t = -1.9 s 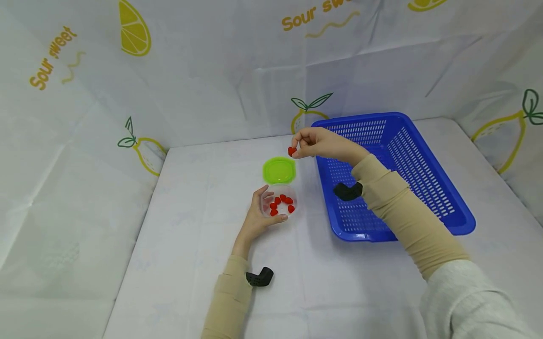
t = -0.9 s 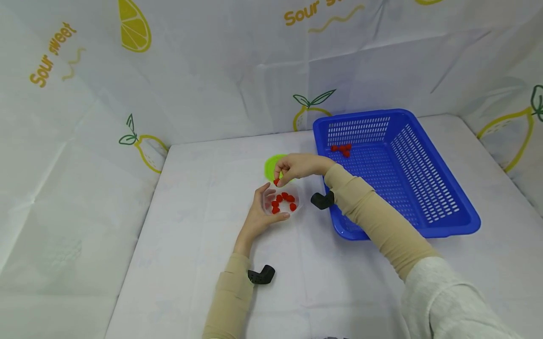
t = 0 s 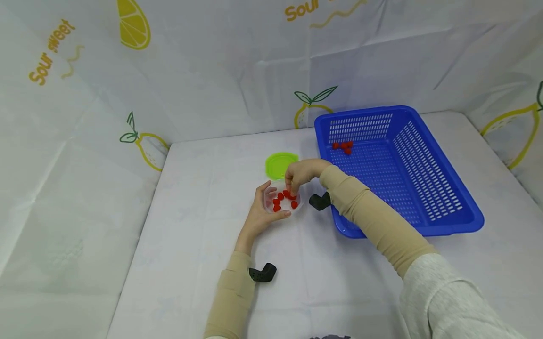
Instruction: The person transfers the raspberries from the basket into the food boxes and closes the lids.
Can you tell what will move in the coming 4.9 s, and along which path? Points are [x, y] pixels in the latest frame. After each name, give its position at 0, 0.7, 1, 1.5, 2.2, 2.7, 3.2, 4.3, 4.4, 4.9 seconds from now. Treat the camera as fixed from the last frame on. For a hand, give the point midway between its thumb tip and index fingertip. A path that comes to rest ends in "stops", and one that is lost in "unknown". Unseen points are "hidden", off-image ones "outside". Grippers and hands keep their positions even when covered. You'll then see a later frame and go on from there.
right hand: [297, 195] [295, 195] [293, 190] [301, 165] [343, 139] [358, 147] [357, 150] [356, 151] [356, 151] [352, 146]

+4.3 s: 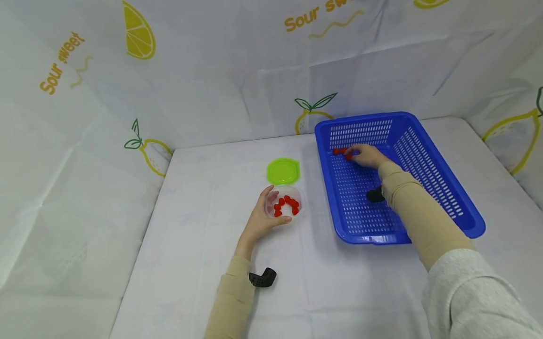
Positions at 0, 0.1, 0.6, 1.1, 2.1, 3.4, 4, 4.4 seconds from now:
red raspberry: [349, 156] [349, 156] [346, 151] [334, 142] [293, 147] [280, 193] [282, 200] [281, 204]
right hand: [356, 156] [356, 156] [352, 151] [342, 142] [299, 146] [286, 193] [290, 199] [291, 199]

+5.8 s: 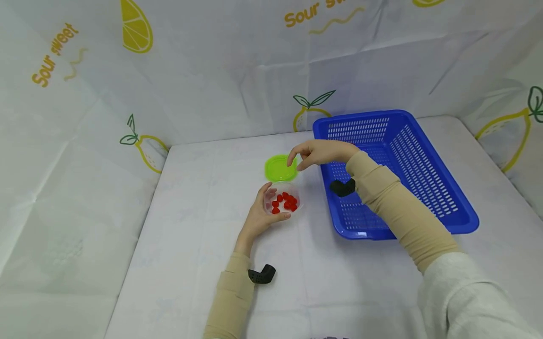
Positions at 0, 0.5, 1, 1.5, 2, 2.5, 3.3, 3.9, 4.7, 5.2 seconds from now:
red raspberry: [348, 148] [348, 148] [348, 148] [348, 148] [349, 148] [350, 148] [346, 134] [326, 131] [282, 160] [274, 180]
right hand: [299, 168] [323, 143] [347, 135] [358, 143] [357, 147] [357, 146] [354, 133] [333, 130] [289, 159] [280, 180]

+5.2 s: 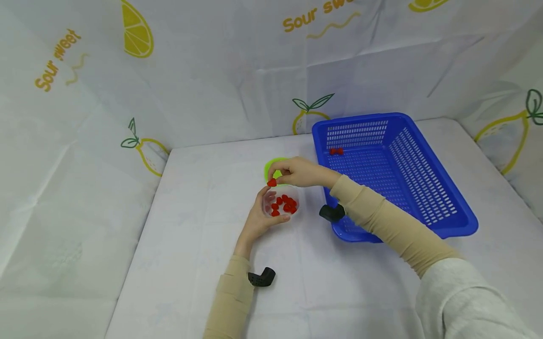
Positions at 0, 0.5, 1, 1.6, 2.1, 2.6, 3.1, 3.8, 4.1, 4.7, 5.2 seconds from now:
red raspberry: [272, 183] [270, 196] [271, 198] stops
right hand: [279, 182] [276, 194] [277, 196] [278, 199] [275, 189] [298, 147] [334, 131] [348, 147] [350, 152] stops

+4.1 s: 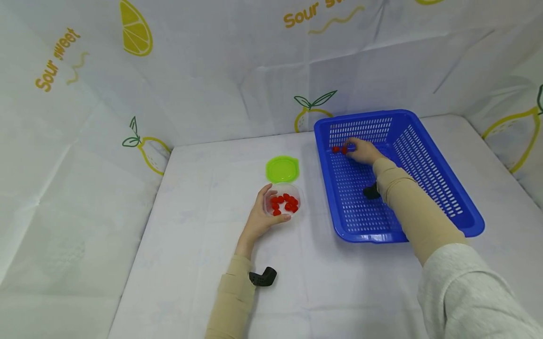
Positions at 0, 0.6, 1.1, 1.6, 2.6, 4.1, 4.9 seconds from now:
red raspberry: [344, 150] [345, 151] [344, 150] [343, 142] [302, 134] [277, 194] [279, 201]
right hand: [353, 150] [352, 152] [352, 152] [350, 143] [309, 137] [283, 196] [287, 199]

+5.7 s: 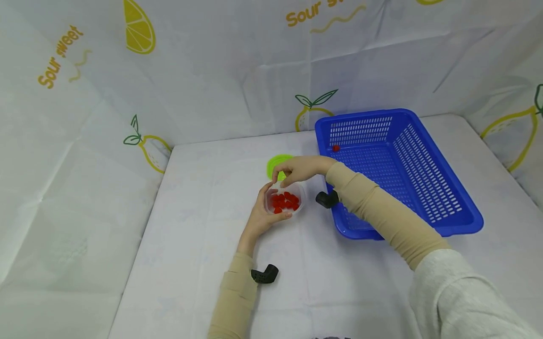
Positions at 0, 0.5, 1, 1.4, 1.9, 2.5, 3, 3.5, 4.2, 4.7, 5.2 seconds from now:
red raspberry: [335, 148] [335, 148] [335, 148] [335, 148] [336, 147] [336, 148] [335, 148] [332, 145] [335, 132] [321, 127] [297, 138]
right hand: [285, 185] [302, 151] [330, 134] [344, 139] [343, 147] [346, 150] [344, 150] [342, 146] [342, 132] [328, 127] [305, 138]

